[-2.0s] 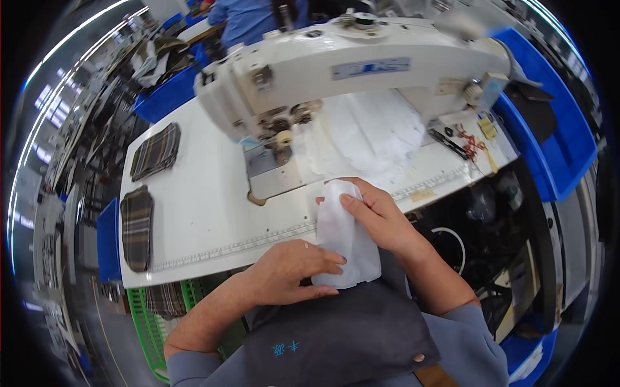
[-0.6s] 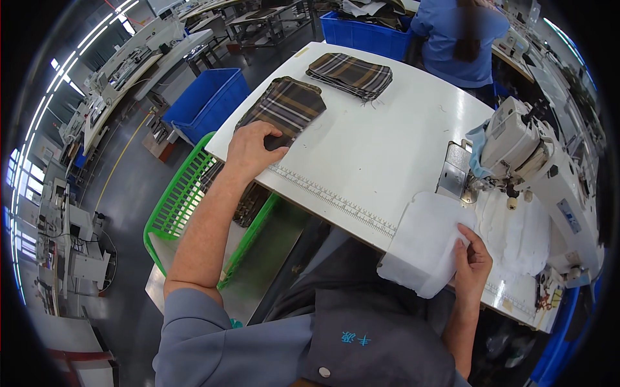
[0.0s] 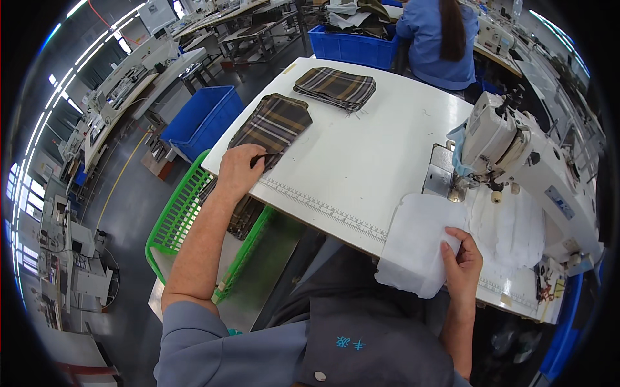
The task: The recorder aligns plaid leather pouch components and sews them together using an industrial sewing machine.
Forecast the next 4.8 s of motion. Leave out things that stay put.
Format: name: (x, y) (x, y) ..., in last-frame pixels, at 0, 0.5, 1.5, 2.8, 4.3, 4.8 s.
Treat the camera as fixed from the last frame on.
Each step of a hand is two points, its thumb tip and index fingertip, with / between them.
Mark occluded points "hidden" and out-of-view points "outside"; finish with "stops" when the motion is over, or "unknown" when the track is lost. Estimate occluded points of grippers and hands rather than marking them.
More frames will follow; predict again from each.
brown plaid pouch panel: (271, 128) (395, 191) (468, 272) (457, 262) (432, 214) (458, 212)
left hand: (262, 160)/(261, 152) (387, 246)/(396, 236) (427, 235)/(421, 229) (419, 228)/(417, 220) (440, 178)/(443, 161) (415, 254)/(425, 241)
right hand: (443, 246)/(446, 231) (452, 238)/(444, 236) (433, 260)/(435, 258) (428, 256)/(431, 261) (447, 214)/(443, 198) (443, 246)/(445, 231)

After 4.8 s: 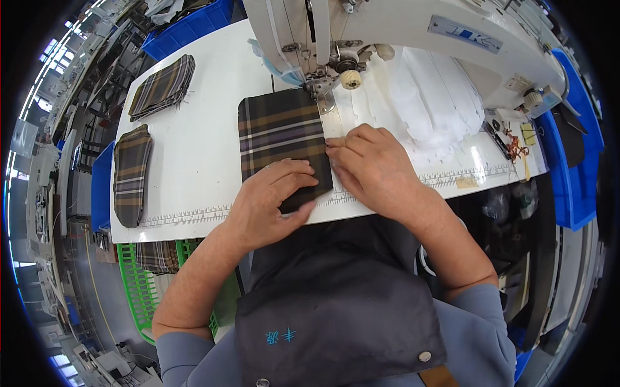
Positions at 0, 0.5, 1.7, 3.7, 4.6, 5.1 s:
brown plaid pouch panel: (283, 145) (285, 142) (282, 141) (250, 130) (249, 110) (246, 114)
left hand: (313, 198)/(313, 180) (316, 197)/(319, 189) (315, 192)/(324, 165) (310, 131)/(307, 100) (299, 138)/(311, 128) (302, 120)/(308, 107)
right hand: (344, 169)/(335, 152) (341, 217)/(336, 200) (342, 209)/(340, 197) (331, 130)/(323, 114) stops

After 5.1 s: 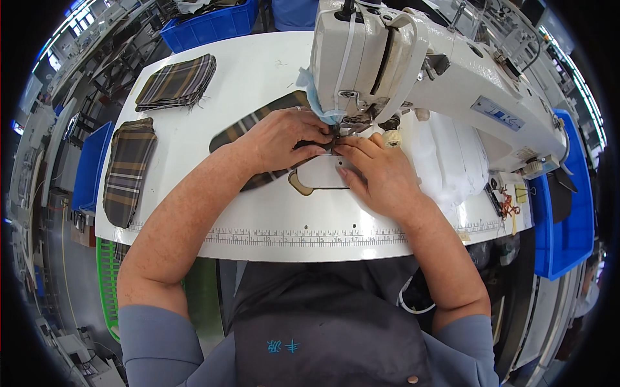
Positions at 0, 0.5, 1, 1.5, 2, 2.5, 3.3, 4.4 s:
brown plaid pouch panel: (263, 135) (297, 188) (299, 165) (295, 129) (287, 104) (266, 140) (275, 142) (259, 119)
left hand: (318, 153)/(325, 141) (335, 194)/(329, 142) (311, 231)/(322, 194) (317, 188)/(327, 175) (322, 154)/(325, 146) (323, 164)/(325, 146) (312, 177)/(327, 166) (329, 163)/(323, 119)
right hand: (345, 170)/(343, 151) (347, 172)/(344, 148) (336, 184)/(341, 149) (343, 175)/(342, 151) (346, 170)/(343, 151) stops

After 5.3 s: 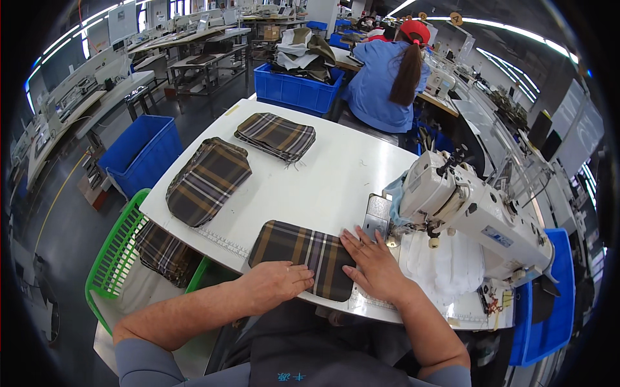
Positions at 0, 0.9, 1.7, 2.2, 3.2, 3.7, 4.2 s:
brown plaid pouch panel: (304, 257) (281, 134) stops
white lining piece: hidden hidden hidden (460, 268) (444, 260) (405, 314) (376, 296)
left hand: (295, 291)/(311, 280) (258, 141)/(265, 140) (350, 251)/(355, 240) (350, 273)/(359, 250) (353, 275)/(360, 254) (387, 294)/(397, 285) (368, 306)/(370, 266)
right hand: (346, 270)/(345, 237) (352, 261)/(353, 236) (351, 256)/(352, 234) (423, 278)/(429, 275) (455, 259)/(463, 261) (409, 329)/(416, 323) (377, 315)/(381, 292)

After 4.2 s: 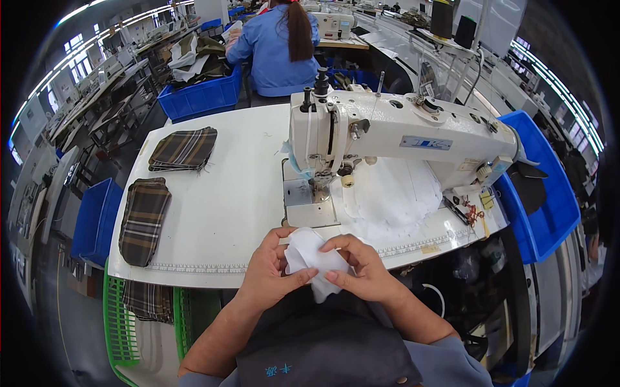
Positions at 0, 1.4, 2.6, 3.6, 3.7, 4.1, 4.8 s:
white lining piece: (315, 259) (290, 263) (329, 292) hidden hidden hidden hidden
brown plaid pouch panel: (143, 221) (145, 213) (287, 271) (304, 269) (303, 269) stops
left hand: (314, 272)/(300, 231) (163, 216)/(158, 216) (317, 265)/(312, 259) (301, 248)/(292, 246) (300, 248)/(293, 247) (297, 247)/(292, 245) (297, 246)/(297, 238)
right hand: (325, 277)/(320, 252) (319, 246)/(310, 228) (314, 245)/(321, 253) (327, 256)/(329, 255) (325, 259)/(330, 258) stops

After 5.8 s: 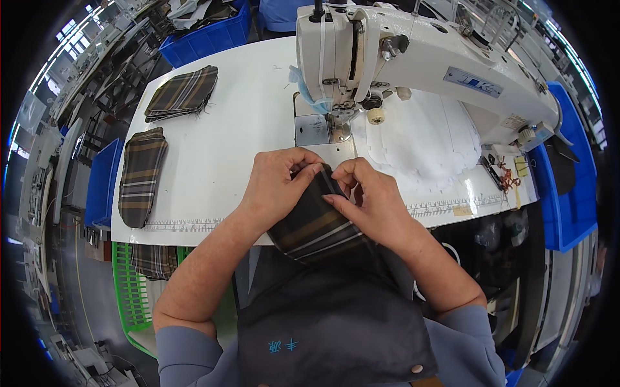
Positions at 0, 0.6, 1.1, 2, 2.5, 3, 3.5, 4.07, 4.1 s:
brown plaid pouch panel: (318, 223) (305, 197) (305, 186) (302, 169) (303, 168) (306, 167) (296, 163) (297, 144) (297, 143)
left hand: (315, 165)/(316, 162) (320, 136)/(322, 129) (320, 124)/(311, 108) (323, 225)/(331, 212) (325, 218)/(328, 213) (327, 226)/(334, 218) (321, 216)/(331, 196) (326, 198)/(336, 174) (325, 196)/(335, 173)
right hand: (334, 195)/(340, 182) (344, 167)/(334, 160) (346, 158)/(334, 145) (358, 227)/(361, 205) (346, 239)/(348, 225) (351, 239)/(350, 223) (343, 237)/(338, 222) (349, 203)/(347, 191) (349, 200)/(348, 188)

